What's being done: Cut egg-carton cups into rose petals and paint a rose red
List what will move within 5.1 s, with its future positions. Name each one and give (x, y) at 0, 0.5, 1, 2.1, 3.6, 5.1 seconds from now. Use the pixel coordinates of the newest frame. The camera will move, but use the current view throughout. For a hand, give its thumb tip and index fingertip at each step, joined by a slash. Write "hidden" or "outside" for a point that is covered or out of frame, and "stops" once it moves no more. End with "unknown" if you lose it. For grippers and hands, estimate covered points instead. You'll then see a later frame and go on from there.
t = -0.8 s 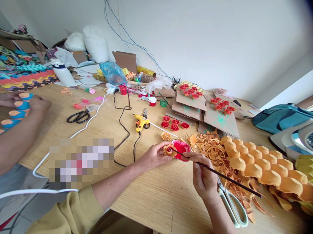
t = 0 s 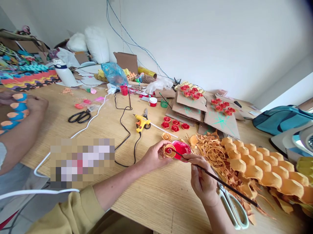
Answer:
long dark paintbrush: (214, 177) (212, 176) (212, 179) (216, 177) (215, 171) (205, 155)
left hand: (175, 160)/(173, 145) (176, 160)/(172, 146) (175, 159)/(171, 145) (175, 160)/(173, 145) (175, 160)/(171, 146) (171, 156)/(170, 143)
right hand: (192, 166)/(188, 163) (191, 166)/(188, 163) (191, 166)/(186, 163) (194, 166)/(189, 164) (195, 163)/(192, 161) (193, 157)/(189, 155)

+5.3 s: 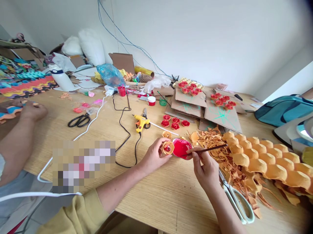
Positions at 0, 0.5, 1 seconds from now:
long dark paintbrush: (205, 150) (224, 168) (218, 172)
left hand: (171, 155)/(170, 143) (173, 157)/(173, 144) (175, 159)/(176, 146)
right hand: (194, 153)/(191, 152) (203, 162)/(196, 159) (197, 164)/(189, 161)

